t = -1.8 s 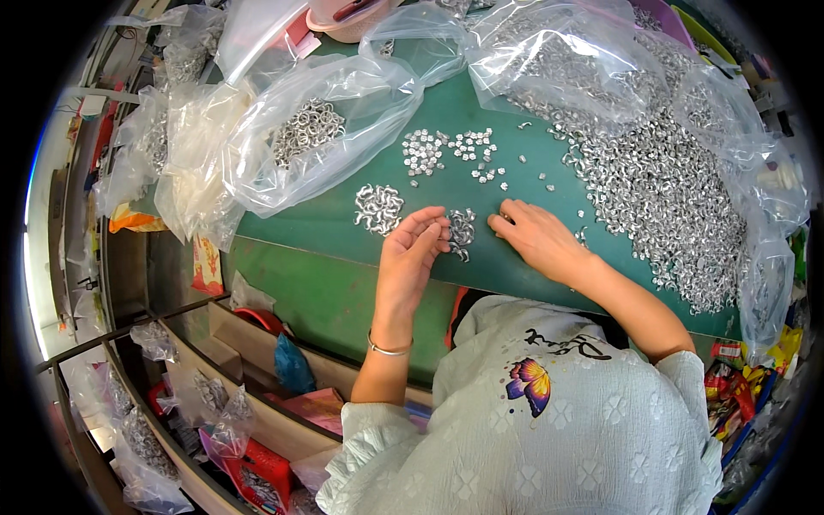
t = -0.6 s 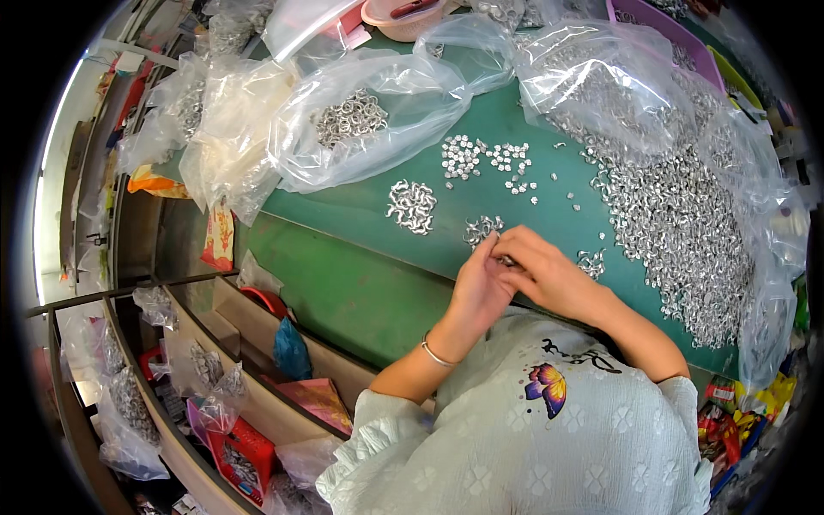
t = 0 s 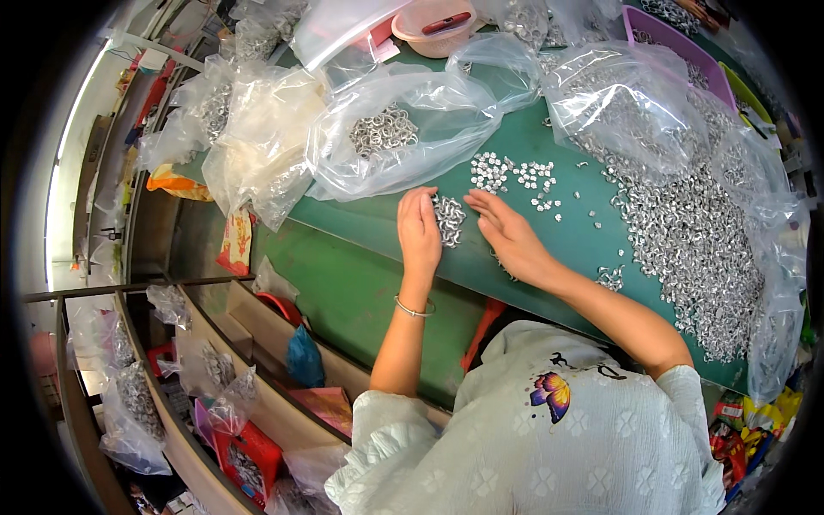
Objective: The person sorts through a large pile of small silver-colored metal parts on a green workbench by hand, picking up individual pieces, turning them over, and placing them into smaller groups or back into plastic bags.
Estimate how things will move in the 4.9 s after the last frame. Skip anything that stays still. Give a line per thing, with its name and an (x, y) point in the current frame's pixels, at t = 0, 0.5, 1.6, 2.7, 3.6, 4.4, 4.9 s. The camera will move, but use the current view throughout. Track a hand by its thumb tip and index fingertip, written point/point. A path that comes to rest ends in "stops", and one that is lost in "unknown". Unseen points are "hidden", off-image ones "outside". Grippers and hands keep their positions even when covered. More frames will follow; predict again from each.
bunch of large curved silver parts: (447, 219) (421, 211) (387, 261) (770, 336) hidden hidden hidden
bunch of small silver fragments: (610, 277) (610, 277) (610, 277) (610, 277) (610, 277) (575, 327) (553, 353)
left hand: (424, 196)/(430, 189) (372, 252)/(354, 233) (388, 272)/(383, 248) (792, 314)/(786, 316) (571, 301)/(582, 269) (563, 305)/(595, 316) (563, 330)/(562, 349)
right hand: (480, 219)/(469, 193) (420, 210)/(420, 185) (387, 270)/(377, 260) (785, 354)/(785, 336) (638, 295)/(634, 271) (574, 351)/(567, 323) (616, 345)/(616, 332)

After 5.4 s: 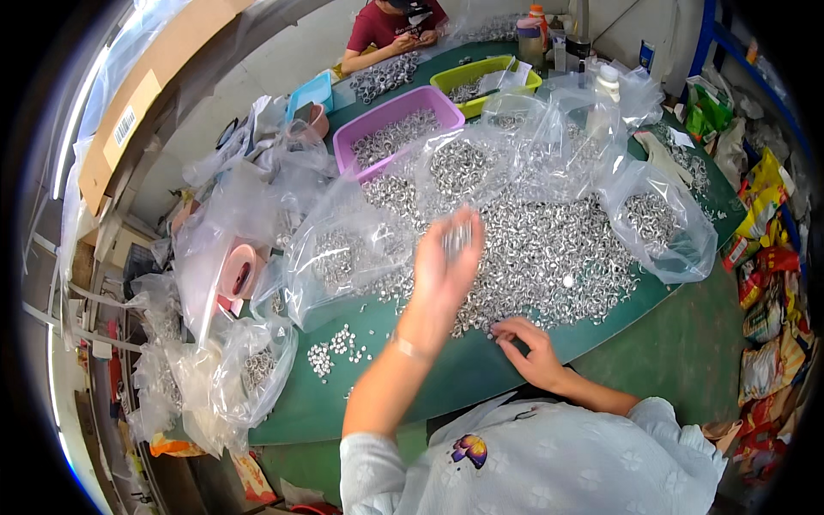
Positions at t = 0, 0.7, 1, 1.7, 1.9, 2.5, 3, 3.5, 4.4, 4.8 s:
small cluster of silver hooks: (356, 399) (356, 399) (356, 399) (356, 399) (356, 399) (356, 399) (356, 399) (356, 399) (391, 397) (387, 394)
small clear plastic bag of metal parts: (460, 167) (446, 168) (435, 171) (440, 154) stops
left hand: (445, 218)/(458, 207) (410, 175)/(410, 168) (382, 182)/(383, 172) (392, 124)/(404, 138) (392, 135)/(391, 133) (456, 238)/(425, 208) (464, 251)/(444, 226) (436, 312)/(432, 289) (405, 396)/(383, 378) (346, 367)/(322, 352)
right hand: (503, 340)/(495, 326) (485, 134)/(482, 139) (474, 150)/(479, 156) (443, 203)/(440, 184) (461, 178)/(458, 170) (489, 264)/(506, 224) (482, 265)/(490, 226) (444, 300)/(428, 282) (357, 360)/(356, 328) (455, 351)/(436, 334)

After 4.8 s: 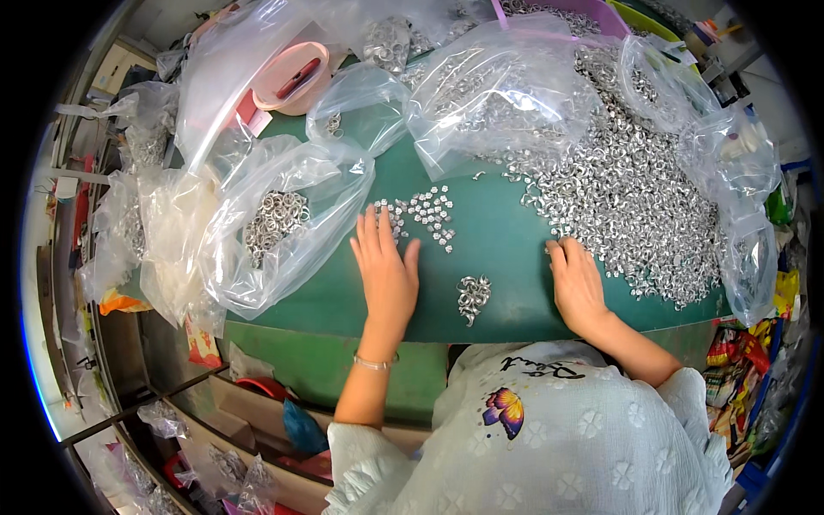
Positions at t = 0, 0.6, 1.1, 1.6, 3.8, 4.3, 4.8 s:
bunch of round silver discs: (420, 215) (424, 213) (381, 202) (328, 288) (359, 356) (723, 150) hidden
left hand: (414, 241)/(387, 212) (442, 250)/(413, 186) (392, 207)/(382, 178) (354, 278)/(326, 263) (372, 275)/(375, 253) (693, 106)/(698, 113) (714, 131)/(710, 125)
right hand: (555, 271)/(547, 244) (445, 216)/(442, 184) (395, 200)/(390, 177) (347, 263)/(339, 253) (339, 331)/(338, 337) (719, 140)/(708, 118) (719, 160)/(720, 145)

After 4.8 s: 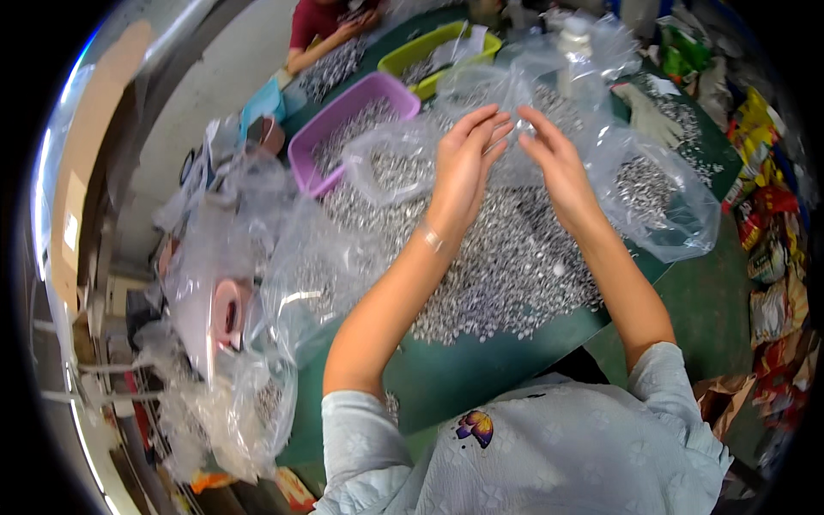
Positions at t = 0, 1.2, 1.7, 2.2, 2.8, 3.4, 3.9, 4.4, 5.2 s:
small cluster of silver hooks: (391, 407) (390, 400) (353, 409) (344, 402) (338, 408) (333, 416) (328, 422) stops
handful of mixed silver parts: hidden hidden (426, 331) (401, 341) (395, 344) (395, 353) (403, 354) (400, 344) (394, 338)
left hand: (488, 124)/(494, 112) (415, 401)/(401, 386) (374, 400)/(338, 389) (369, 397)/(341, 385) (370, 416)/(340, 405) (347, 415)/(340, 402) (390, 358)/(369, 332) (388, 354)/(381, 342) (394, 355)/(392, 345)
right hand: (520, 142)/(524, 114) (435, 335)/(427, 294) (427, 338)/(416, 308) (413, 355)/(395, 335) (424, 368)/(407, 363) (392, 342)/(377, 318) (443, 364)/(415, 355) (394, 312)/(383, 304) (427, 346)/(412, 342)

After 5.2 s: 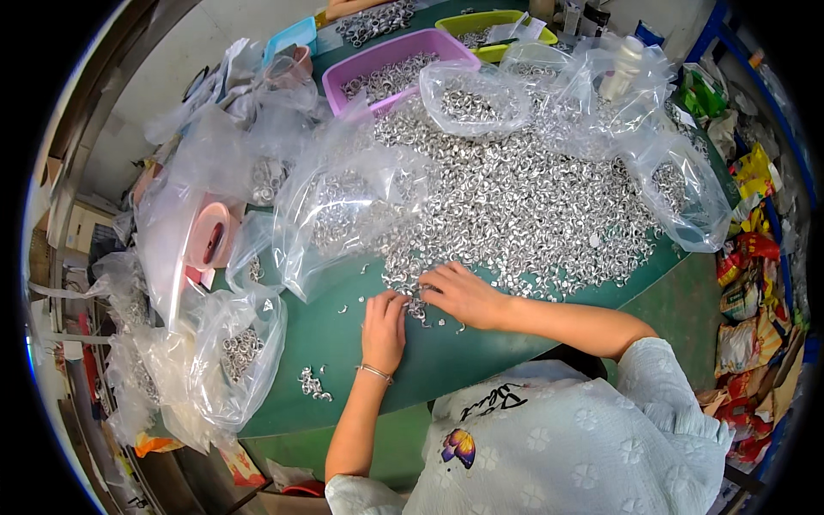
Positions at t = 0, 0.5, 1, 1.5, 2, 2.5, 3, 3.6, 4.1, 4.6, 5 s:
handful of mixed silver parts: (407, 290) (399, 300) (391, 311) (391, 311) (390, 308) (390, 306) (375, 307) stops
silver metal ring: hidden hidden hidden hidden hidden hidden (437, 276) (433, 308) (449, 313) (419, 281) (291, 354)
left hand: (402, 310)/(404, 297) (443, 308)/(455, 285) (712, 483)/(732, 462) (762, 415)/(756, 408) (451, 291)/(437, 251) (406, 329)/(405, 296) (414, 330)/(408, 303) (435, 313)/(431, 302) (444, 312)/(450, 304) (427, 282)/(425, 261) (290, 354)/(279, 336)
right hand: (442, 303)/(428, 296) (437, 272)/(426, 258) (473, 273)/(461, 262) (480, 262)/(466, 248) (459, 305)/(442, 267) (470, 299)/(454, 287) (443, 276)/(438, 268) (457, 278)/(449, 269) (455, 212)/(452, 208) (464, 237)/(452, 212) (472, 263)/(461, 242)

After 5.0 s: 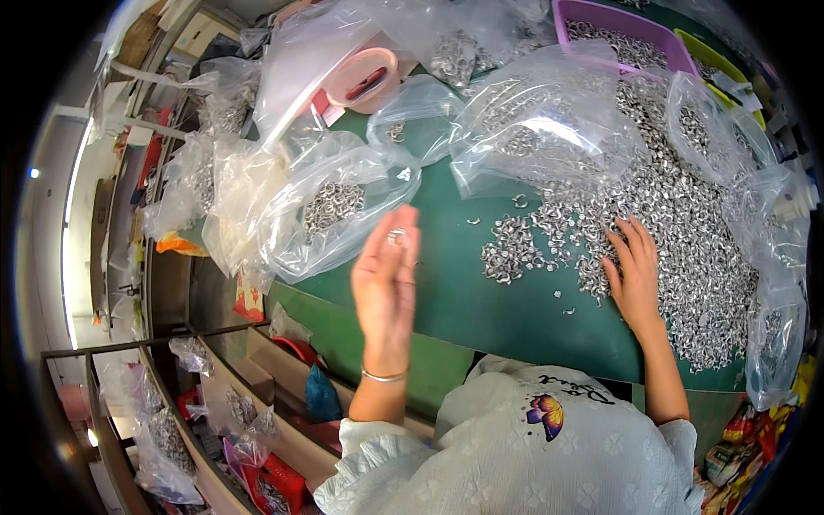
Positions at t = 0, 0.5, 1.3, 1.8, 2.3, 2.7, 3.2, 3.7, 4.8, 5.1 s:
left hand: (399, 238)/(393, 211) (318, 214)/(294, 200) (503, 307)/(521, 273) (501, 311)/(514, 285) (509, 321)/(512, 298) (511, 326)/(514, 310) (518, 310)/(533, 291) (502, 311)/(504, 288) (460, 298)/(463, 287) (462, 291)/(463, 281)
right hand: (607, 259)/(611, 234) (597, 271)/(601, 241) (567, 297)/(570, 280) (552, 285)/(547, 262) (565, 308)/(563, 290) (567, 297)/(569, 286) (559, 301)/(561, 284) (572, 319)/(574, 303) (512, 299)/(508, 274) (500, 270)/(495, 254)

